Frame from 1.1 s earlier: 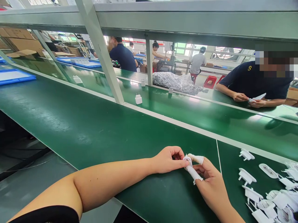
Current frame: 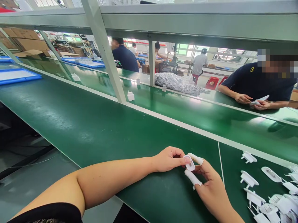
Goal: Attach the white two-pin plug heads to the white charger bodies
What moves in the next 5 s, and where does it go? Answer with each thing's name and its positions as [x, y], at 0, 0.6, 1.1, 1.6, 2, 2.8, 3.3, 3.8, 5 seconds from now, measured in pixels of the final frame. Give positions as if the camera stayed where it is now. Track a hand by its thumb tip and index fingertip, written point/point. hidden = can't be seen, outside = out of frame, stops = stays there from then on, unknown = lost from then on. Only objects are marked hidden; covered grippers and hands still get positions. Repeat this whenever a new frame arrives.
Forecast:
white two-pin plug head: [189, 163] [187, 166] [187, 166] [189, 161] [189, 162] [189, 167] [192, 166] [197, 160] hidden
left hand: [193, 163]/[185, 166] [187, 169]/[184, 166] [186, 166]/[184, 166] [186, 162]/[186, 168] [188, 160]/[186, 167] [191, 171]/[188, 167] [192, 176]/[190, 165] [187, 149]/[184, 146] unknown
right hand: [187, 171]/[187, 156] [194, 179]/[186, 162] [195, 176]/[187, 160] [183, 171]/[187, 154] [185, 171]/[188, 154] unknown

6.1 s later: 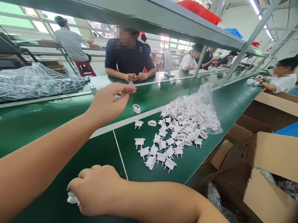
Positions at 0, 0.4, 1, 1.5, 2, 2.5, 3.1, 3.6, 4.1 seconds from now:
white two-pin plug head: [72, 197] [79, 182] [88, 162] [80, 186] [75, 194] [79, 191] [81, 186] [85, 179] [64, 181]
white charger body: [136, 108] [131, 108] [59, 181] [79, 192] [73, 198] [72, 199] [76, 193] [79, 189] [62, 199]
left hand: [134, 100]/[135, 94] [140, 111]/[132, 109] [66, 183]/[69, 162] [75, 202]/[86, 189] [74, 201]/[83, 193] [73, 201]/[83, 193] [87, 194]/[88, 189] [80, 196]/[85, 187] [31, 212]/[67, 189]
right hand: [74, 202]/[74, 191] [79, 201]/[76, 192] [73, 176]/[71, 163] [79, 186]/[62, 188] [72, 190]/[57, 197] [80, 185]/[69, 192] [91, 182]/[79, 194] [80, 188]/[70, 170] outside/[44, 191]

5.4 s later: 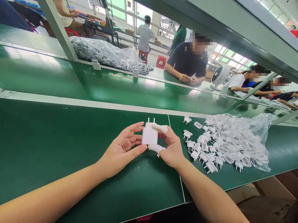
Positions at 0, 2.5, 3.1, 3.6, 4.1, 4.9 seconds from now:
white two-pin plug head: [151, 125] [112, 90] stops
white charger body: [149, 136] [114, 96] stops
right hand: [148, 146]/[151, 127] [144, 143]/[148, 125] [145, 146]/[150, 126] [151, 137]/[148, 137] [157, 128]/[144, 135] [154, 139]/[137, 147]

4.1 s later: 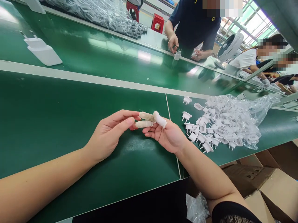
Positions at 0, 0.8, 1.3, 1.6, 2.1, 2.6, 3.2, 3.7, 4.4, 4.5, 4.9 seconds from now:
left hand: [136, 118]/[141, 116] [145, 130]/[145, 123] [145, 136]/[149, 130] [145, 136]/[150, 128] [145, 131]/[147, 119] [131, 119]/[128, 108] [131, 119]/[129, 110] [132, 119]/[130, 111] [133, 119]/[131, 112] [135, 121]/[133, 114] [147, 141]/[152, 131]
right hand: [153, 109]/[137, 116] [149, 122]/[128, 130] [148, 127]/[129, 136] [143, 128]/[135, 141] [146, 117]/[138, 129] [152, 125]/[143, 109] [158, 127]/[148, 105] [158, 123]/[149, 101] [154, 120]/[152, 101] [151, 120]/[151, 101] [134, 137]/[148, 101]

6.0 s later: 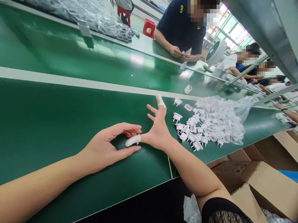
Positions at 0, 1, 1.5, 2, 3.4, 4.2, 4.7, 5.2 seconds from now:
white two-pin plug head: [178, 102] [178, 102] [174, 102] [143, 130] [137, 125] [133, 130] [136, 129] [138, 134]
white charger body: [188, 89] [188, 89] [188, 89] [188, 89] [134, 132] [129, 133] stops
left hand: [140, 145]/[141, 131] [141, 136]/[137, 126] [139, 127]/[136, 123] [157, 90]/[152, 84] [140, 137]/[138, 129] [137, 134]/[139, 133] [139, 134]/[139, 130] [123, 140]/[133, 125]
right hand: [123, 143]/[158, 96] [164, 102]/[156, 98] [172, 104]/[173, 99] [147, 130]/[140, 123] [141, 125]/[137, 119] [144, 125]/[136, 128] [136, 132]/[133, 117] [135, 134]/[127, 124]

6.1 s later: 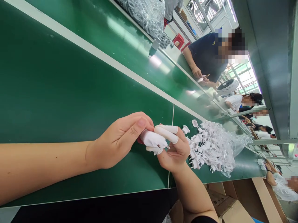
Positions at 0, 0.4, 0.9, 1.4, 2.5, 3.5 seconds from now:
left hand: [147, 120]/[152, 135] [146, 136]/[157, 136] [147, 135]/[156, 137] [146, 134]/[156, 138] [146, 131]/[155, 141] [148, 136]/[160, 141]
right hand: [154, 142]/[157, 129] [156, 142]/[161, 128] [155, 142]/[162, 128] [156, 143]/[162, 129] [154, 143]/[160, 132] [160, 142]/[164, 130]

